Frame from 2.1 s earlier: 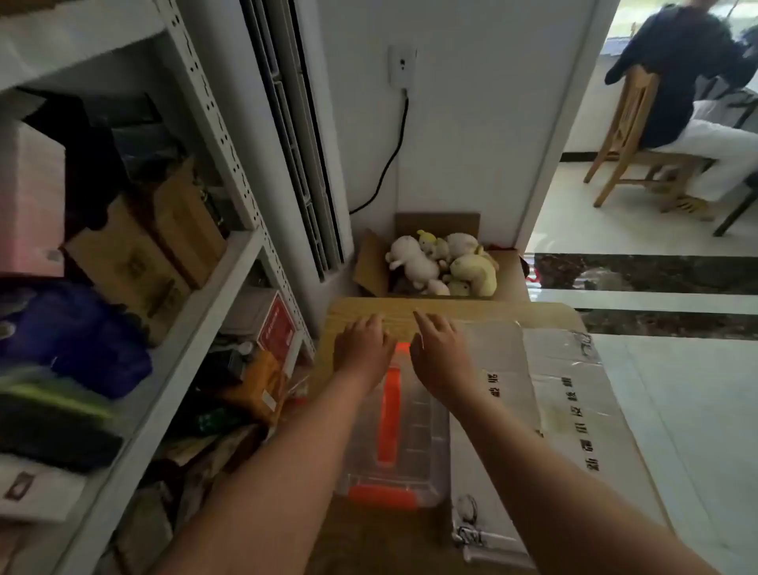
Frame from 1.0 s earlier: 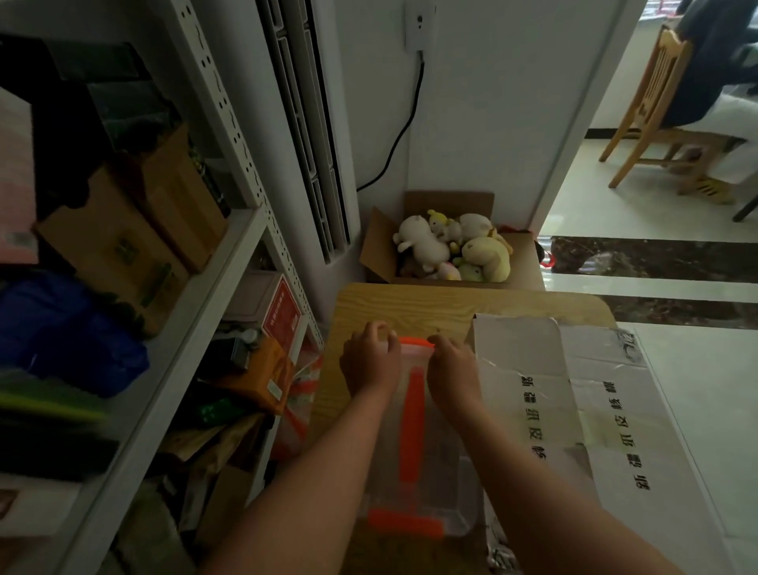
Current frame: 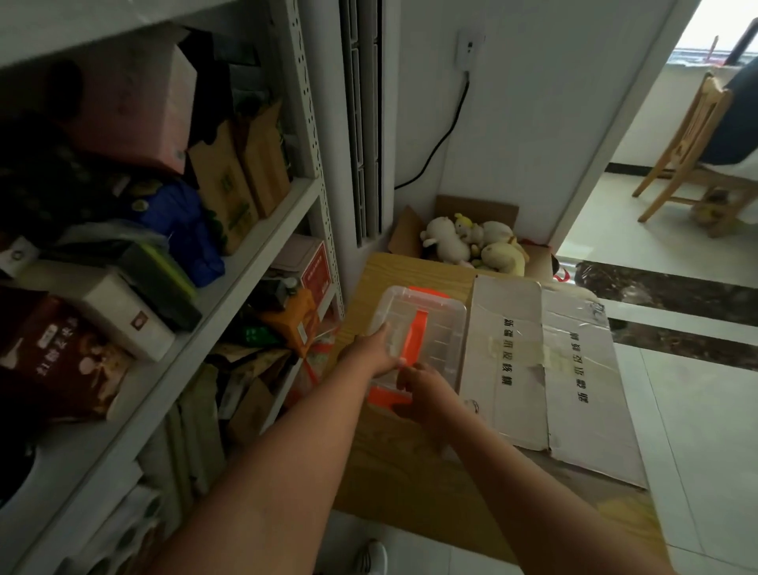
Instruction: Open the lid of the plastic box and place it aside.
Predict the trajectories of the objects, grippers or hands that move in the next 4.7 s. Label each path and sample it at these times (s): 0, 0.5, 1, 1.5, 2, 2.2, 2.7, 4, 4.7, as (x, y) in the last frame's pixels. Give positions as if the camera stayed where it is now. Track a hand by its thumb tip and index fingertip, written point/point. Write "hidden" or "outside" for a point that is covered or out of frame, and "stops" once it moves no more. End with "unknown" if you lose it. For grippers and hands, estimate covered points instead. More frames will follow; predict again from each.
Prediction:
clear plastic lid with orange handle: (415, 340) (415, 340) (413, 345) (412, 348) (401, 319) (403, 302) (419, 269) (411, 282) (415, 288)
left hand: (406, 360)/(386, 318) (402, 358)/(384, 319) (381, 336)/(369, 332) (365, 340)/(362, 347) (356, 289)/(349, 289) (367, 258)/(360, 260) (373, 263)/(363, 260) (387, 278)/(379, 278) (376, 322)/(372, 308)
right hand: (394, 402)/(397, 378) (395, 409)/(387, 393) (388, 395)/(397, 359) (389, 374)/(402, 354) (441, 285)/(458, 259) (453, 267)/(457, 269) (473, 253)/(480, 257) (440, 255)/(438, 254) (422, 333)/(435, 317)

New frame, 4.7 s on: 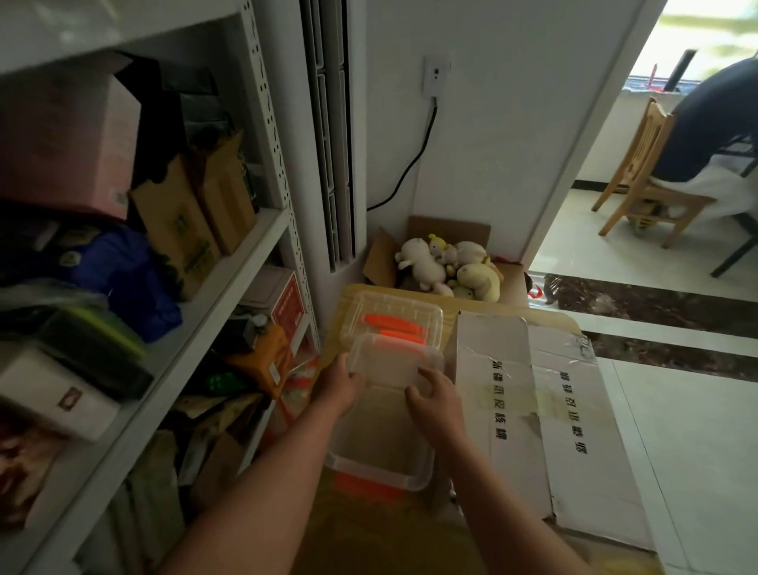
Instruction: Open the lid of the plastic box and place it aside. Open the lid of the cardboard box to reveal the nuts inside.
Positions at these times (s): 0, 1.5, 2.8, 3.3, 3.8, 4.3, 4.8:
clear plastic box with orange latches: (386, 413) (353, 405) stops
white cardboard box of walnuts: (539, 421) (506, 421) (524, 423) (527, 427) (519, 424) (530, 422) (544, 431)
left hand: (356, 371)/(351, 353) (571, 428)/(551, 386) (515, 366)/(555, 353) (581, 366)/(537, 365) (624, 414)/(604, 410) (600, 440)/(572, 394) (539, 407)/(513, 367)
right hand: (408, 386)/(420, 364) (567, 416)/(560, 419) (532, 424)/(546, 390) (594, 422)/(605, 389) (615, 439)/(607, 437) (633, 447)/(622, 436) (661, 455)/(651, 444)

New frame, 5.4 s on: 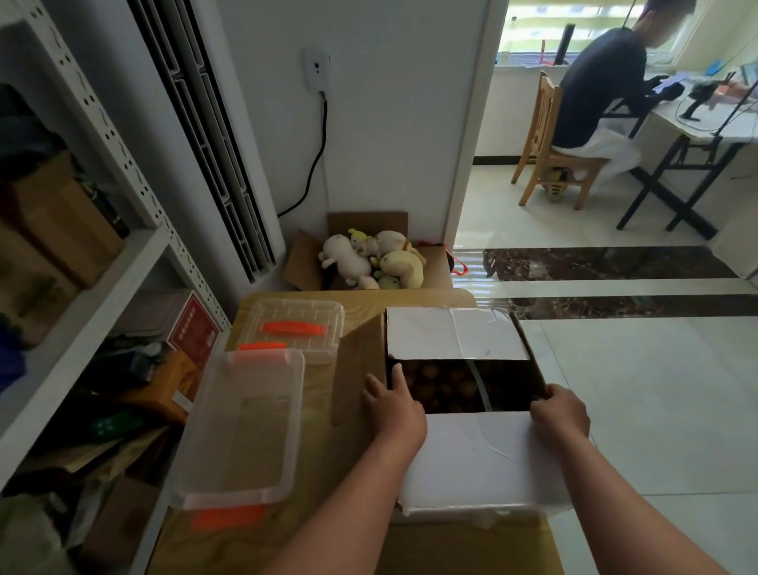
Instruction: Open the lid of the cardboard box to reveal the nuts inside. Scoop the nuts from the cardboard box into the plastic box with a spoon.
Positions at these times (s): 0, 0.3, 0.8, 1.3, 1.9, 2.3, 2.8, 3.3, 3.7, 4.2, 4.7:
clear plastic box with orange latches: (245, 424) (245, 424) (245, 424) (245, 424) (245, 424) (245, 424) (245, 424) (245, 424) (245, 424) (252, 424) (281, 418)
white cardboard box of walnuts: (468, 405) (460, 406) (418, 397) stops
white plastic spoon: (480, 384) (480, 384) (480, 384) (480, 384) (480, 384) (480, 384) (480, 384) (480, 384) (415, 350) (420, 363) (417, 363)
left hand: (408, 402)/(393, 362) (383, 397)/(380, 390) (345, 377)/(332, 365) (399, 391)/(397, 381) (402, 505)/(414, 483) (412, 483)/(424, 458) (392, 329)/(392, 292) (363, 307)/(373, 297) (335, 294)/(336, 296) (210, 388)/(182, 383) (236, 389)/(234, 401)
right hand: (539, 409)/(535, 399) (536, 409)/(531, 400) (487, 393)/(487, 388) (438, 379)/(443, 383) (433, 512)/(433, 480) (424, 436)/(429, 445) (433, 336)/(425, 300) (428, 314)/(419, 299) (428, 350)/(428, 320) (438, 412)/(441, 412) (436, 400)/(442, 399)

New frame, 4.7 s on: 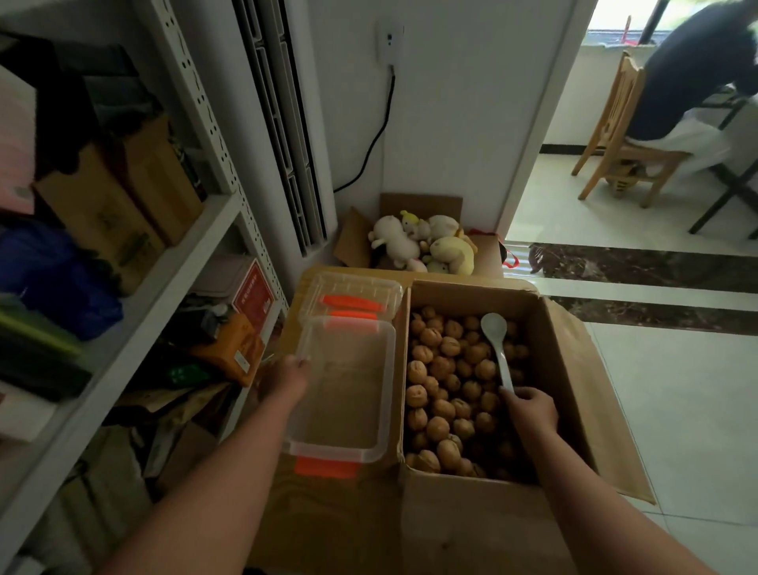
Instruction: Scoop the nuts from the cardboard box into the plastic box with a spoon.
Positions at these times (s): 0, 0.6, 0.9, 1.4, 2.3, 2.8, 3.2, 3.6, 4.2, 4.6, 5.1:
white plastic spoon: (500, 350) (477, 330) (467, 343) (462, 351) (378, 369) (481, 339) (449, 353) (457, 359) (425, 348) (391, 391) (385, 386)
walnut: hidden hidden (425, 336) (424, 335) (369, 409) stops
walnut: hidden hidden hidden hidden hidden (413, 352) (413, 352) (411, 348) (367, 338) (340, 380) (342, 374)
right hand: (502, 389)/(507, 390) (505, 327)/(502, 334) (475, 337)/(469, 342) (481, 356)/(464, 357) (396, 372)/(384, 369) (509, 351)/(495, 343) (463, 363)/(458, 354) (485, 357)/(473, 361) (466, 346)/(450, 349) (428, 380)/(408, 388) (437, 385)/(423, 393)

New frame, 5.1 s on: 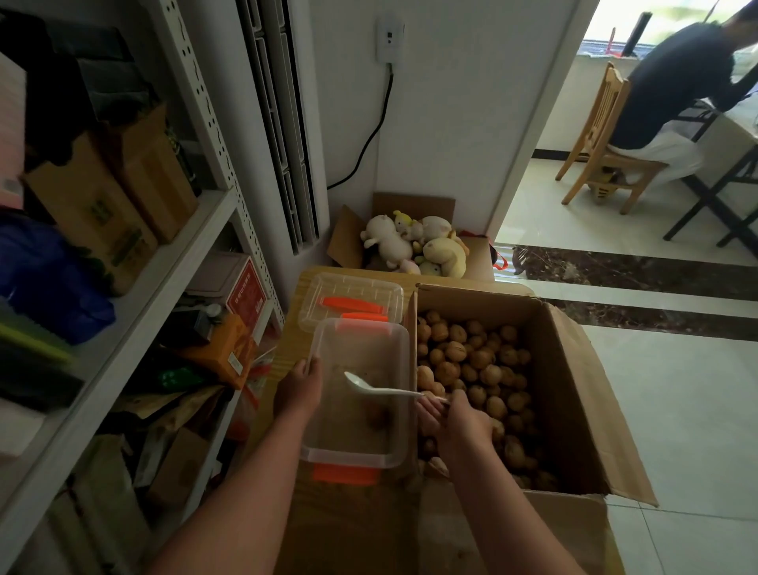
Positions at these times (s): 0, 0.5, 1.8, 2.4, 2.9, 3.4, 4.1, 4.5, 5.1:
white plastic spoon: (392, 391) (472, 353) (477, 366) (436, 355) (456, 368) (461, 381) (419, 368) (445, 354) (473, 395)
walnut: hidden (424, 377) (429, 356) (363, 440) stops
walnut: hidden hidden hidden hidden (424, 375) (423, 379) (351, 407) stops
right hand: (450, 392)/(434, 399) (495, 361)/(487, 357) (516, 367)/(503, 368) (467, 366)/(456, 358) (469, 374)/(464, 370) (489, 378)/(479, 385) (446, 373)/(434, 367) (478, 362)/(466, 355) (501, 379)/(495, 384)

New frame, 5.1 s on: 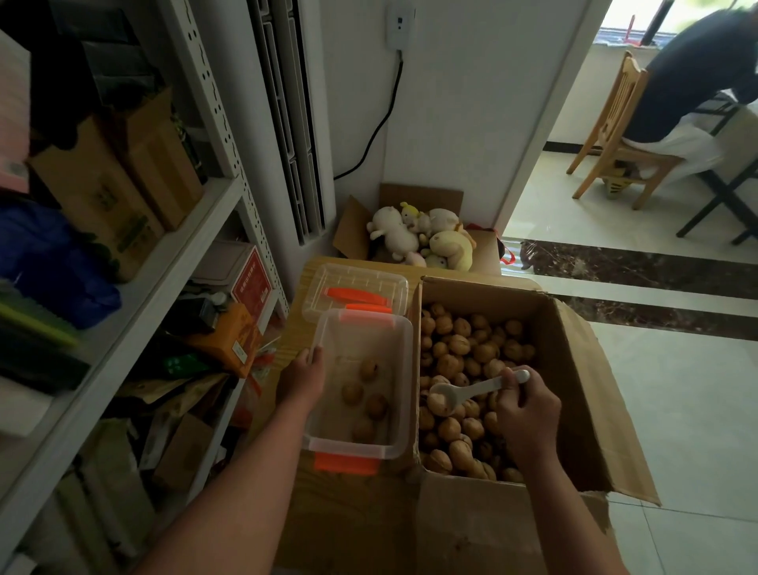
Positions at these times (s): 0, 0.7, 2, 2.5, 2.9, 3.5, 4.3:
white plastic spoon: (476, 389) (470, 350) (470, 399) (474, 359) (401, 370) (481, 375) (472, 387)
walnut: (439, 402) (417, 348) (331, 431) stops
walnut: (426, 418) (426, 418) (428, 417) (417, 366) (347, 378) stops
right hand: (504, 374)/(498, 378) (519, 338)/(503, 346) (506, 371)/(497, 385) (530, 344)/(514, 355) (430, 378)/(415, 371) (500, 372)/(492, 372) (512, 376)/(500, 383)

